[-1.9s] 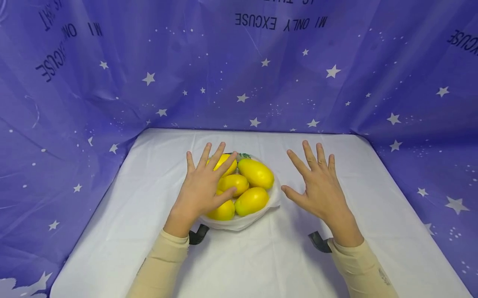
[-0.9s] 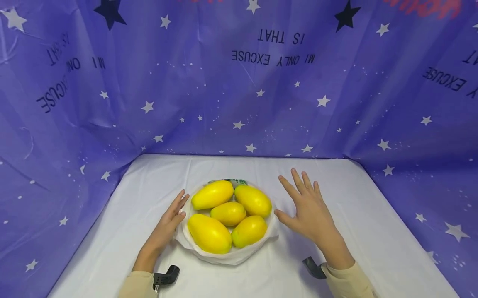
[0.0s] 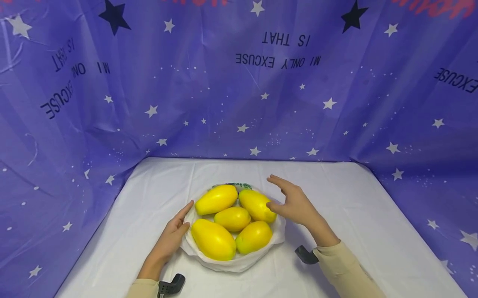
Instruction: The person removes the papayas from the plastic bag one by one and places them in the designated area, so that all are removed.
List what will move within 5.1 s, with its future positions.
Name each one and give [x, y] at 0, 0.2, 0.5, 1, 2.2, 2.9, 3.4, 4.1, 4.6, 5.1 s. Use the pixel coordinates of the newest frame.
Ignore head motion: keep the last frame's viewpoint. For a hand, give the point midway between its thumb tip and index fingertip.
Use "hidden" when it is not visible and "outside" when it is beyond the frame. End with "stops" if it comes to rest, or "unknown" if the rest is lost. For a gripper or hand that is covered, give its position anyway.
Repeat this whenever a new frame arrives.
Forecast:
yellow papaya: [257, 205] [257, 205] [256, 205] [255, 205] [276, 182] [293, 183] [293, 183] [290, 184] [285, 184] [285, 184]
right hand: [267, 192] [259, 196] [255, 203] [253, 206] [276, 181] [293, 180] [293, 180] [294, 178] [278, 183] [255, 219]

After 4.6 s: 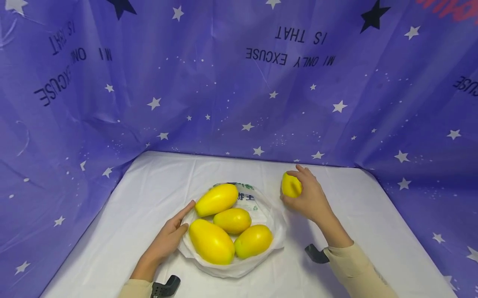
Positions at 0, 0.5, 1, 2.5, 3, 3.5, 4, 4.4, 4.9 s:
yellow papaya: [254, 241] [254, 241] [253, 243] [269, 214] [284, 197] [301, 184] [326, 179] [331, 183] [324, 193]
right hand: [284, 187] [258, 223] [253, 242] [272, 216] [288, 198] [304, 186] [328, 178] [333, 181] [327, 191]

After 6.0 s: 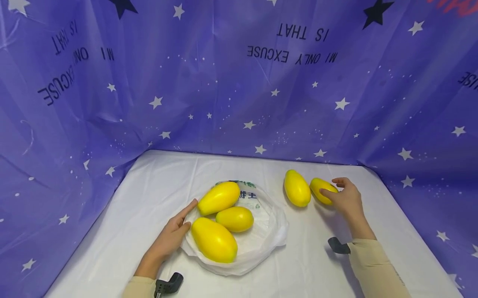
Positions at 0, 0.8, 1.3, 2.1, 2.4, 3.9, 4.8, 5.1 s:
yellow papaya: [235, 219] [235, 219] [235, 219] [235, 219] [235, 219] [243, 217] [260, 200] [269, 196]
right hand: [327, 186] [310, 174] [290, 179] [245, 207] [234, 219] [245, 220] [262, 204] [272, 199]

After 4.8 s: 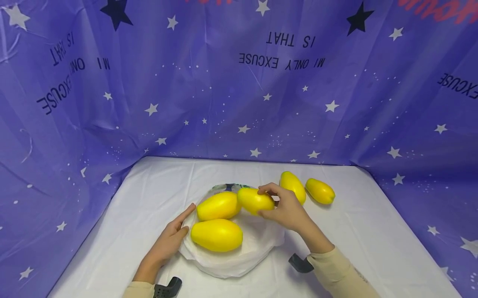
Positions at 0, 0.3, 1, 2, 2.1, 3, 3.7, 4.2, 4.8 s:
yellow papaya: [255, 201] [264, 197] [296, 182] [337, 178] [342, 181] [344, 188] [345, 194] stops
right hand: [257, 204] [266, 200] [298, 184] [341, 177] [344, 179] [348, 187] [350, 191] [352, 186] [334, 175]

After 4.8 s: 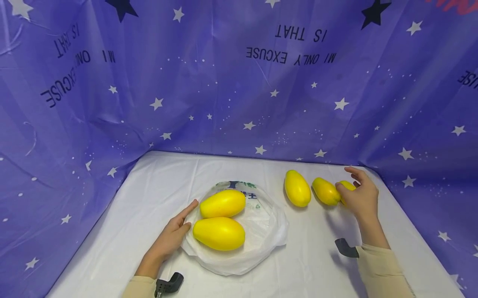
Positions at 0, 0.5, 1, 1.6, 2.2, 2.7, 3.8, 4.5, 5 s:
large yellow papaya: [219, 234] [219, 234] [219, 234] [219, 234] [219, 234] [219, 235] [229, 233] [248, 221] [268, 213]
right hand: [342, 176] [309, 177] [279, 187] [252, 205] [227, 230] [221, 239] [233, 237] [254, 227] [274, 219]

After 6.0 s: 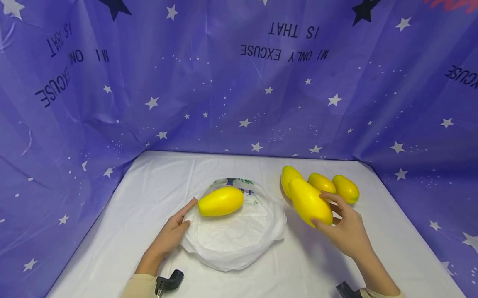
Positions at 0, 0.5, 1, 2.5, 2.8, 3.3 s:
large yellow papaya: [311, 204] [327, 213] [328, 224] [324, 227] stops
right hand: [317, 209] [332, 217] [332, 225] [325, 199] [310, 192] [285, 183]

